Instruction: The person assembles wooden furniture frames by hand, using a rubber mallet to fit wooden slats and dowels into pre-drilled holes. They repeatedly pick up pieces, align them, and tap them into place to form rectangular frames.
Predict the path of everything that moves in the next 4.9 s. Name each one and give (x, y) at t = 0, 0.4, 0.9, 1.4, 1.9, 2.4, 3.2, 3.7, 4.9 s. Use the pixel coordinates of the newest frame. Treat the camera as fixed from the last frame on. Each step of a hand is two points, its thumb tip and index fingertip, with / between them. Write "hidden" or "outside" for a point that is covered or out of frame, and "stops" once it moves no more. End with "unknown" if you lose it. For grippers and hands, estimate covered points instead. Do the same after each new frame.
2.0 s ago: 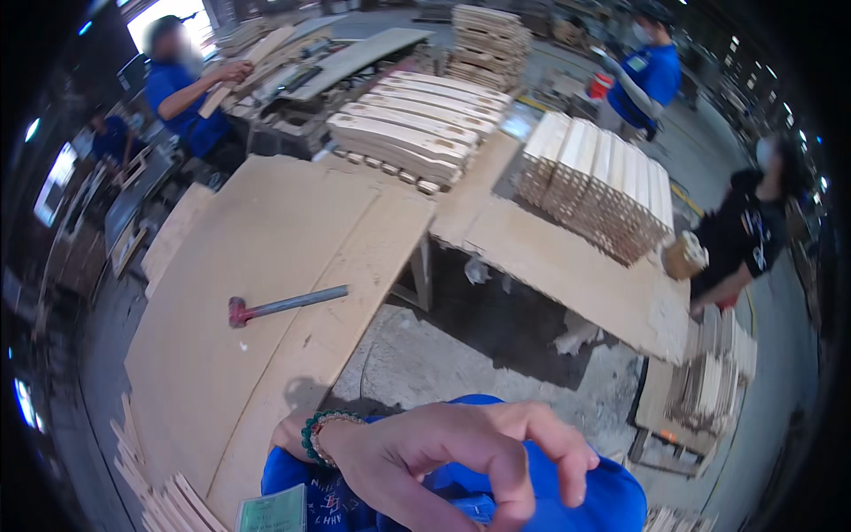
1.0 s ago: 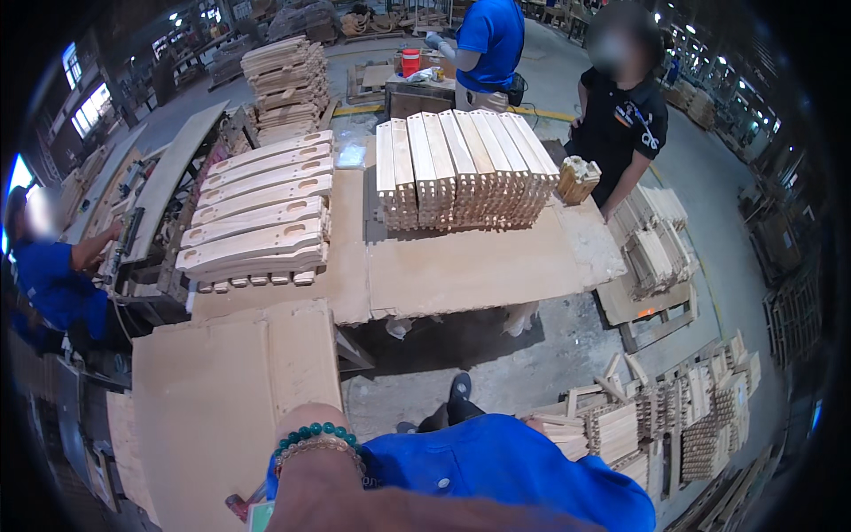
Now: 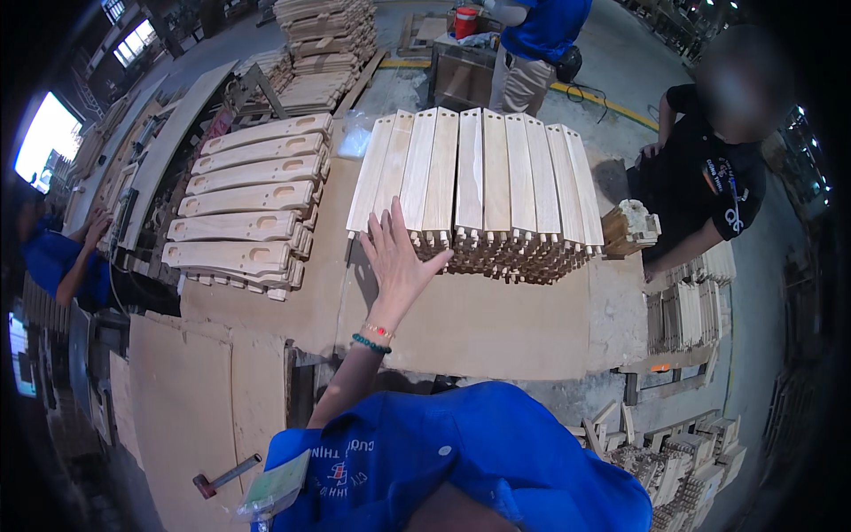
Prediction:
red-headed rubber mallet: (225, 476) (225, 476) (225, 476) (225, 476) (225, 476) (225, 476) (225, 476) (222, 476) (202, 452)
first bunch of drilled wooden slats: (431, 173) (431, 172) (417, 180) (426, 199) (438, 194) (370, 232) (235, 418) (227, 419) (207, 431)
left hand: (445, 253)/(392, 201) (438, 245)/(390, 195) (450, 233)/(400, 173) (420, 238)/(388, 204) (421, 237)/(422, 246) (350, 302)/(375, 285) (262, 448)/(275, 453) (229, 463)/(213, 482) (226, 430)/(189, 437)
right hand: (517, 408)/(514, 410) (507, 404)/(506, 400) (523, 363)/(522, 363) (508, 399)/(507, 393) (450, 261)/(442, 262) (420, 317)/(397, 322) (283, 415)/(286, 442) (279, 430)/(300, 431) (312, 391)/(295, 376)

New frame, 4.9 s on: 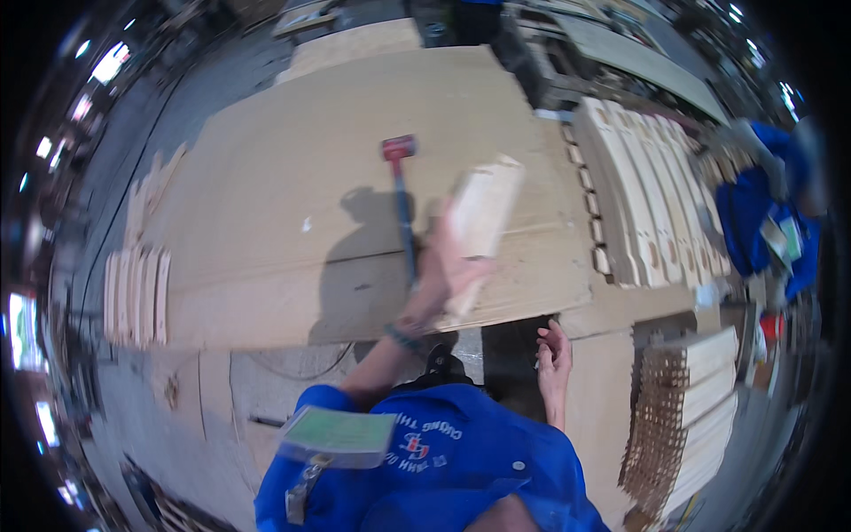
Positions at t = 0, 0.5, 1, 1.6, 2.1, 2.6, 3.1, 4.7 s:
second bunch of drilled wooden slats: hidden (704, 416) (704, 416) (704, 416) (704, 416) (695, 417) (696, 410) (279, 236)
third bunch of drilled wooden slats: hidden (693, 483) (693, 483) (693, 483) (693, 483) (688, 486) (692, 480) (349, 218)
left hand: (490, 261)/(450, 200) (318, 211)/(292, 188) (652, 407)/(687, 364) (669, 449)/(710, 415) (663, 452)/(707, 420) (659, 450)/(706, 420) (682, 438)/(720, 408) (330, 245)/(288, 221)
right hand: (543, 346)/(551, 323) (582, 379)/(593, 365) (631, 494)/(643, 495) (659, 488)/(674, 509) (647, 499)/(667, 518) (650, 496)/(674, 513) (665, 489)/(686, 501) (333, 264)/(368, 217)

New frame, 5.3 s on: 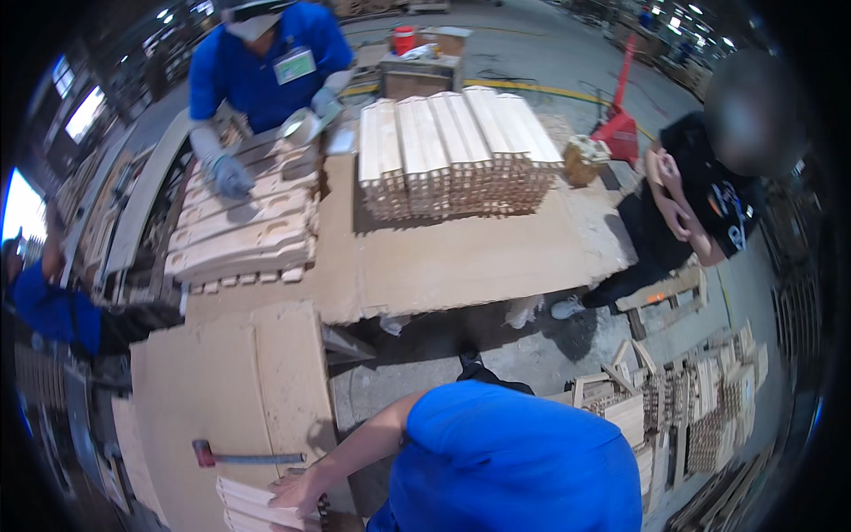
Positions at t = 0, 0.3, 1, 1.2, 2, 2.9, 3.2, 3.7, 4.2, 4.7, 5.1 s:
fourth bunch of drilled wooden slats: (463, 128) (463, 128) (463, 128) (463, 128) (463, 128) (464, 131) (464, 131) (462, 129) (447, 130) (408, 141) (392, 168)
left hand: (269, 517)/outside (244, 452)/(219, 473) (458, 180)/(432, 145) (481, 168)/(454, 134) (511, 149)/(467, 114) (502, 137)/(461, 111) (501, 140)/(462, 113) (499, 135)/(456, 115) (475, 116)/(455, 122) (444, 131)/(454, 122) (441, 169)/(444, 160)
right hand: (304, 516)/(273, 499) (372, 361)/(362, 348) (499, 263)/(493, 273) (498, 258)/(493, 274) (499, 261)/(493, 277) stops

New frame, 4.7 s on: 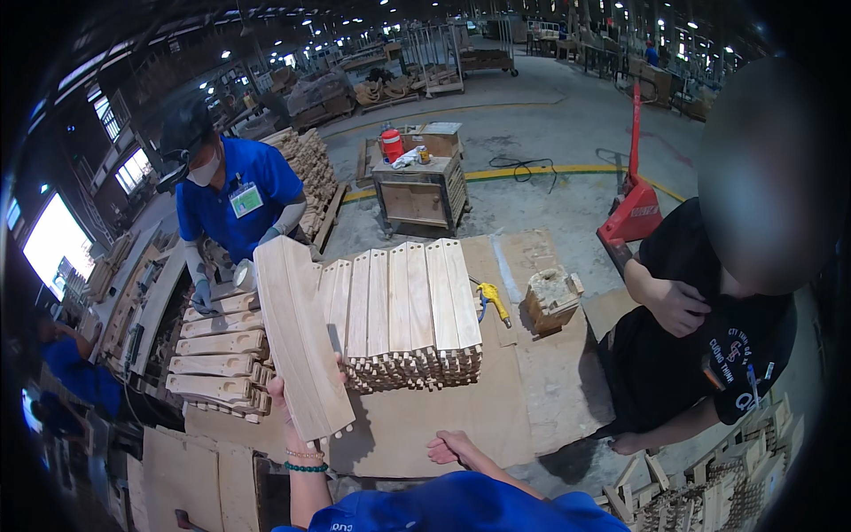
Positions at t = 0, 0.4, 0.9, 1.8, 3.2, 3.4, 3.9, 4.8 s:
fourth bunch of drilled wooden slats: (302, 339) (293, 364) (285, 376) (271, 441) outside outside outside outside
left hand: (275, 377)/(314, 342) (276, 411)/(312, 378) (272, 438)/(304, 399) (258, 499)/(261, 462) outside outside outside unknown
right hand: (436, 433)/(428, 446) (436, 433)/(428, 446) (436, 433)/(429, 445) (449, 424)/(446, 437) outside outside outside outside

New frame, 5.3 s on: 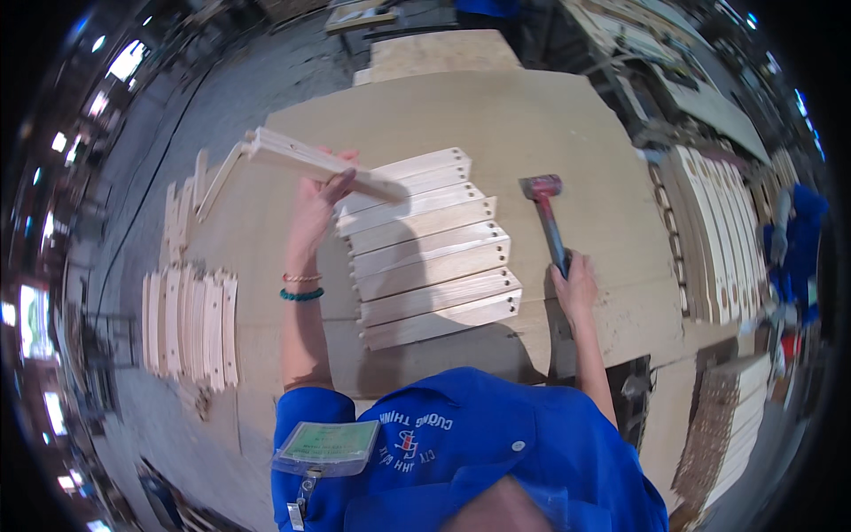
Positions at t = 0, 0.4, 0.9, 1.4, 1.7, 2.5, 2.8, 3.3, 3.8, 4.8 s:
red-headed rubber mallet: (551, 229) (549, 231) (548, 231) (569, 122) (517, 43) (521, 159) (530, 159) (607, 267) (609, 308) (552, 79)
curved wooden rail with dowels: (326, 166) (397, 126) (419, 116) (446, 112) (451, 107) (475, 151) (475, 136) (393, 119) (412, 128) (454, 128)
drilled wooden slat: hidden hidden hidden (392, 172) (392, 172) (483, 131) (453, 129) (308, 106) (326, 108) (354, 106)
drilled wooden slat: hidden hidden hidden hidden hidden (392, 156) (385, 165) (396, 190) stops
left hand: (345, 167)/(334, 153) (414, 120)/(399, 109) (443, 125)/(431, 114) (469, 121)/(442, 95) (476, 121)/(448, 94) (481, 153)/(462, 114) (411, 169)/(403, 143) (304, 134)/(302, 115) (320, 138)/(321, 115) (368, 100)/(383, 77)
right hand: (558, 268)/(573, 252) (554, 267)/(565, 255) (553, 266)/(565, 254) (565, 102)/(553, 107) (505, 14)/(495, 0) (500, 99)/(493, 126) (500, 100)/(491, 114) (597, 248)/(591, 247) (602, 292)/(595, 286) (517, 48)/(544, 88)

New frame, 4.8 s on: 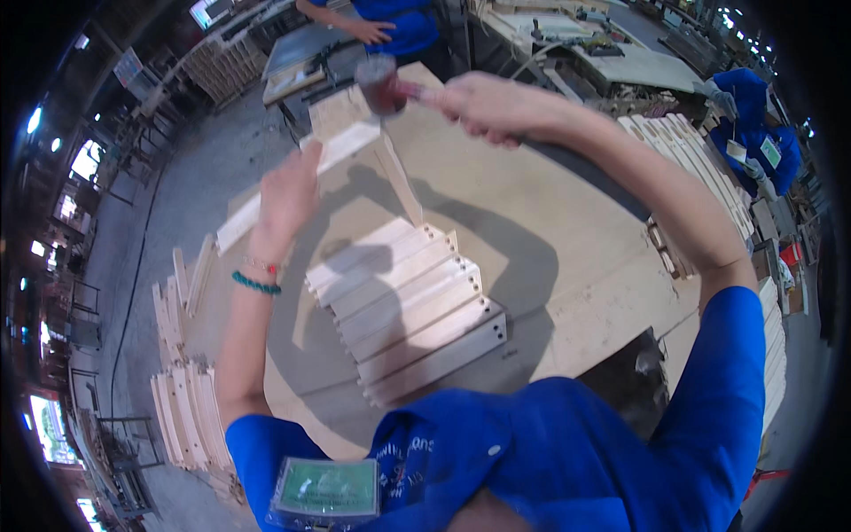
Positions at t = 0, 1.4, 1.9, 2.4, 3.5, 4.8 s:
red-headed rubber mallet: (465, 109) (549, 281) (555, 299) (569, 299) (538, 259) (542, 261)
curved wooden rail with dowels: (398, 177) (261, 214) stops
drilled wooden slat: (299, 182) (246, 293) (236, 292) stops
drilled wooden slat: (359, 249) (323, 224) (308, 229) stops
curved wooden rail with dowels: (221, 409) (221, 409) (230, 421) (191, 420) (271, 263) (375, 206)
left hand: (310, 174)/(317, 149) (234, 251)/(224, 252) (245, 415)/(231, 422) (227, 394)/(219, 391) (296, 231)/(301, 222) (383, 194)/(372, 195)
right hand: (422, 92)/(460, 120) (556, 271)/(566, 292) (558, 299)/(564, 314) (568, 301)/(573, 310) (539, 269)/(548, 265) (560, 238)/(551, 232)

